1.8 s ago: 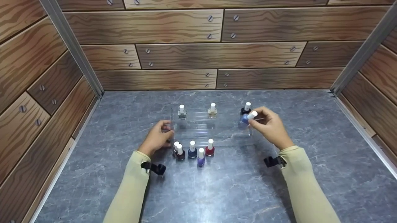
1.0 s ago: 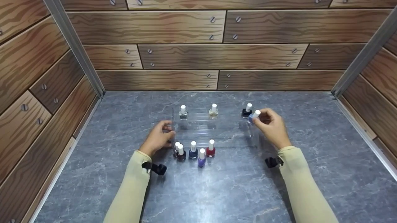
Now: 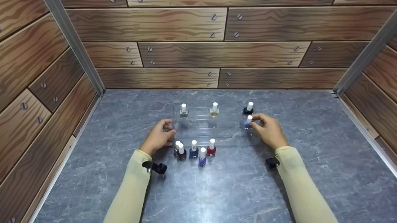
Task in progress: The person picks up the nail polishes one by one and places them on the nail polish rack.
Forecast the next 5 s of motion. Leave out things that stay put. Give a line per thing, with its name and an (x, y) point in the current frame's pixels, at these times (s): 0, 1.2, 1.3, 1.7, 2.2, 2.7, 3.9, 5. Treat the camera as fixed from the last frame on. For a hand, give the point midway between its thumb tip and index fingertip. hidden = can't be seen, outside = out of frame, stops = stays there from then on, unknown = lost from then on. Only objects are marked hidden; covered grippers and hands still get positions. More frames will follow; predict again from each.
right hand: (254, 124) (261, 118) (262, 119) (261, 123) (261, 126) (257, 128) (216, 149) (218, 148)

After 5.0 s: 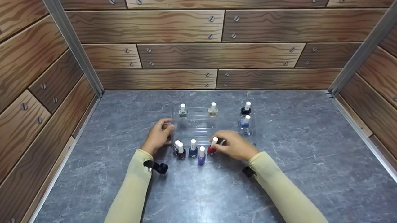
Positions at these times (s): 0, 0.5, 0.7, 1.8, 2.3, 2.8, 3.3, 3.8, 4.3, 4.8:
red nail polish bottle: (213, 147) (217, 134) (220, 131) (220, 116) (215, 118) stops
right hand: (217, 147) (223, 132) (227, 128) (226, 113) (219, 116) (218, 119) (238, 119) (240, 121) (235, 129) (225, 140)

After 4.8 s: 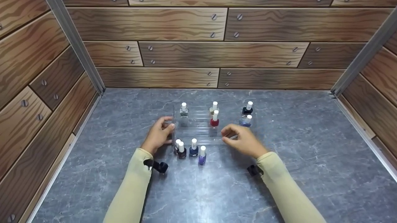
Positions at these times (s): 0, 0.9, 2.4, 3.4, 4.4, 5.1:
purple nail polish bottle: (202, 157) (202, 157) (212, 135) (204, 128) (190, 119) (186, 119)
right hand: (226, 140) (210, 159) (218, 139) (211, 134) (198, 125) (193, 124)

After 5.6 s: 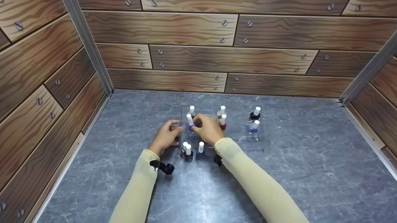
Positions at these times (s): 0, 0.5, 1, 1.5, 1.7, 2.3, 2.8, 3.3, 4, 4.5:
right hand: (198, 129) (199, 128) (224, 128) (251, 131) (251, 132) (248, 135) (245, 138) (243, 141) (223, 153) (208, 153)

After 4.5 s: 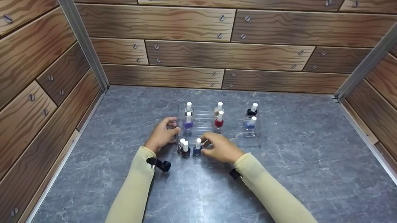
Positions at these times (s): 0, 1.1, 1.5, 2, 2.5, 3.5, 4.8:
navy blue nail polish bottle: (197, 148) (197, 148) (196, 148) (213, 138) (247, 125) (255, 130) (253, 134)
right hand: (206, 149) (204, 151) (204, 151) (218, 143) (251, 130) (259, 135) (258, 138)

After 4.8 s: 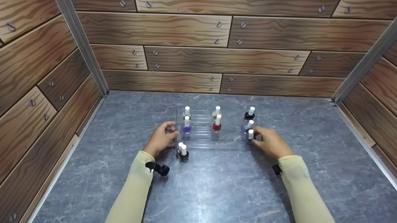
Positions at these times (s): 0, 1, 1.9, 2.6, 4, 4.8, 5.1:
dark maroon nail polish bottle: (184, 154) (184, 154) (184, 154) (184, 154) (183, 155) (192, 150) (213, 137)
right hand: (255, 141) (267, 129) (255, 131) (220, 152) (191, 158) (199, 155) (218, 144)

